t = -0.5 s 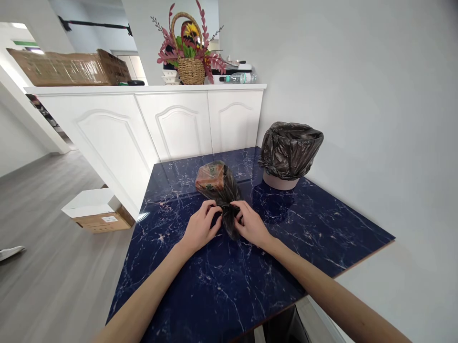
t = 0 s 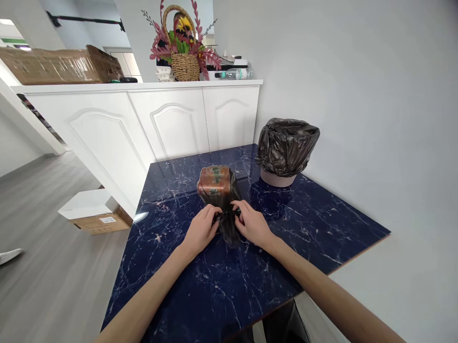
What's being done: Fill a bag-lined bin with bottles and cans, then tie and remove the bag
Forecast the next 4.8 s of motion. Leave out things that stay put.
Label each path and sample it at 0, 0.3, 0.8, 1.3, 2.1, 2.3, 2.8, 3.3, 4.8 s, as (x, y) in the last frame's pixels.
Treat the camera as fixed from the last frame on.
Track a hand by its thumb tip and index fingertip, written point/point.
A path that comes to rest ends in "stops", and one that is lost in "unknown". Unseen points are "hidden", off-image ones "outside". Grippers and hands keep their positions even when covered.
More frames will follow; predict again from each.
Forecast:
loose black plastic bag: (219, 193) (220, 192) (220, 191) (222, 194) (224, 193) (219, 192) (224, 199) (224, 195) (220, 213)
left hand: (218, 219)/(222, 215) (213, 211)/(215, 208) (220, 216)/(217, 210) (199, 199)/(196, 205) (202, 200)/(199, 205) (190, 198)/(187, 196) (207, 217)/(202, 229) (199, 206)/(197, 199) (195, 201)/(194, 200)
right hand: (238, 217)/(230, 206) (242, 210)/(238, 204) (236, 213)/(233, 212) (245, 200)/(244, 202) (250, 195)/(251, 200) (245, 203)/(247, 197) (253, 202)/(253, 202) (254, 199)/(260, 209) (246, 202)/(249, 197)

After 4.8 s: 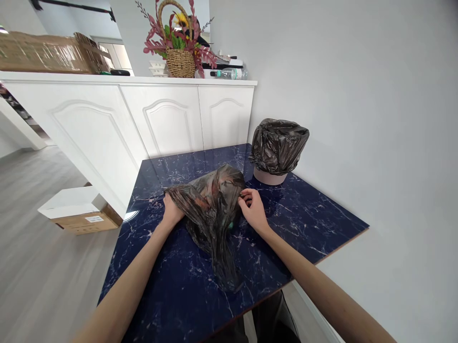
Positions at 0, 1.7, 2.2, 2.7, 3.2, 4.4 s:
loose black plastic bag: (213, 210) (208, 211) (206, 215) (208, 220) (214, 216) (213, 218)
clear bottle with teal cap: hidden (83, 186) (123, 200) stops
orange drink can: hidden (190, 220) (190, 220) (190, 220) hidden (133, 251)
left hand: (188, 198)/(187, 198) (50, 163)/(53, 161) (115, 177)/(112, 174) (112, 197)/(85, 191) (191, 237)/(191, 231) (135, 245)/(99, 234)
right hand: (239, 199)/(242, 194) (236, 213)/(227, 199) (241, 213)/(234, 198) stops

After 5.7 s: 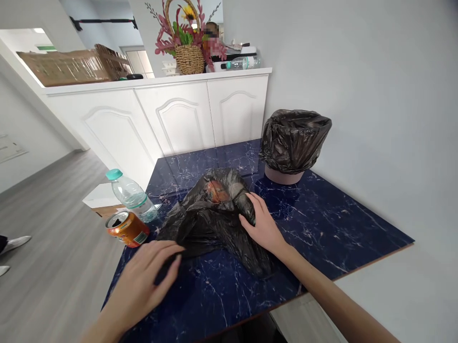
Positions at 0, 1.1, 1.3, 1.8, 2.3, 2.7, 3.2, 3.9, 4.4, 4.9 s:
loose black plastic bag: (215, 217) (225, 207) (227, 209) (229, 206) (229, 206) (226, 205) (225, 211) (221, 206) (218, 209) (217, 210)
clear bottle with teal cap: hidden hidden hidden hidden hidden (243, 202) (230, 186) (152, 198) (154, 202) (164, 198)
left hand: (173, 260)/(178, 248) (226, 198)/(238, 197) (230, 194)/(243, 190) (236, 195)/(240, 180) (230, 213)/(248, 207) (233, 206)/(247, 203) (200, 180)/(202, 170) (143, 178)/(141, 174) (146, 183)/(136, 173) (173, 210)/(179, 202)
right hand: (242, 215)/(245, 194) (243, 226)/(233, 210) (249, 212)/(250, 212) (260, 210)/(265, 205) (259, 208)/(262, 206) (260, 206)/(263, 206) (263, 207)/(264, 206) (273, 205)/(272, 200) (269, 206)/(269, 201) (257, 207)/(255, 200)

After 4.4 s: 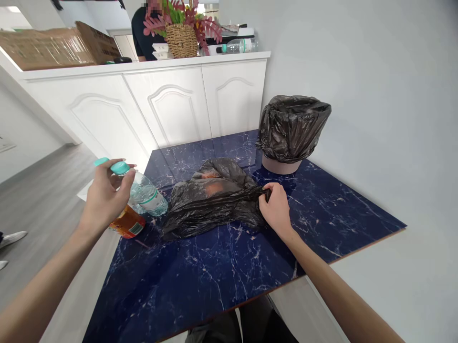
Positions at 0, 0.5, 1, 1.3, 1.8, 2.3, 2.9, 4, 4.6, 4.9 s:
loose black plastic bag: (213, 199) (211, 200) (218, 196) (223, 193) (226, 195) (218, 196) (216, 199) (271, 257) (267, 260) (279, 249)
orange drink can with bold lettering: (214, 189) (214, 189) (214, 189) (218, 190) (208, 172) (146, 204) (147, 219) stops
left hand: (135, 172)/(125, 162) (164, 199)/(170, 191) (204, 201)/(210, 191) (204, 192)/(225, 182) (211, 185)/(201, 160) (154, 206)/(139, 184) (151, 218)/(143, 200) (252, 338)/(264, 308) (240, 215)/(248, 205) (242, 220)/(238, 199)
right hand: (264, 196)/(265, 190) (252, 196)/(250, 189) (244, 204)/(235, 191) (246, 204)/(238, 187) (248, 203)/(241, 188) (249, 204)/(243, 192) (249, 202)/(244, 195) (324, 201)/(315, 177) (263, 235)/(263, 211) (267, 218)/(261, 200)

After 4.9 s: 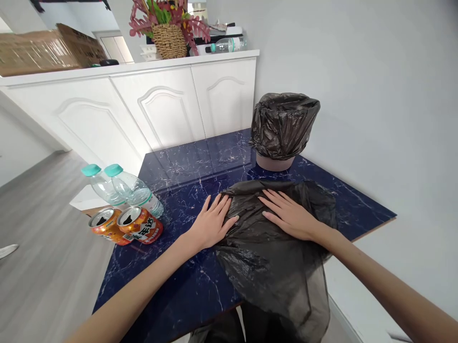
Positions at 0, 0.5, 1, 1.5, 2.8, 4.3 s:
loose black plastic bag: (276, 246) (259, 237) (260, 237) (257, 237) (246, 230) (238, 216)
left hand: (238, 219)/(233, 199) (215, 225)/(211, 211) (214, 229)/(213, 206) (214, 229)/(211, 207) (202, 233)/(203, 214) (194, 230)/(194, 214)
right hand: (263, 216)/(256, 198) (222, 223)/(219, 198) (257, 194)/(260, 184) (238, 200)/(238, 183) (306, 270)/(274, 257) (244, 202)/(241, 188)

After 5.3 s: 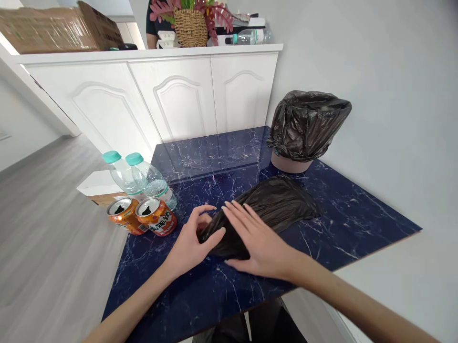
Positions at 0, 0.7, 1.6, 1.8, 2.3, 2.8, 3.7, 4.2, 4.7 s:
loose black plastic bag: (261, 214) (257, 220) (259, 219) (263, 218) (258, 235) (256, 231) stops
left hand: (219, 227)/(215, 210) (229, 251)/(238, 236) (244, 259)/(250, 231) (242, 258)/(248, 231) (241, 266)/(246, 247) (233, 230)/(228, 212) (243, 254)/(255, 225) (243, 254)/(249, 227) (229, 240)/(230, 211)
right hand: (228, 257)/(224, 207) (248, 204)/(240, 205) (261, 215)/(261, 196) (257, 252)/(250, 217) (273, 253)/(262, 255) (278, 217)/(275, 219) (240, 240)/(241, 214) (250, 237)/(246, 216) (241, 277)/(240, 240)

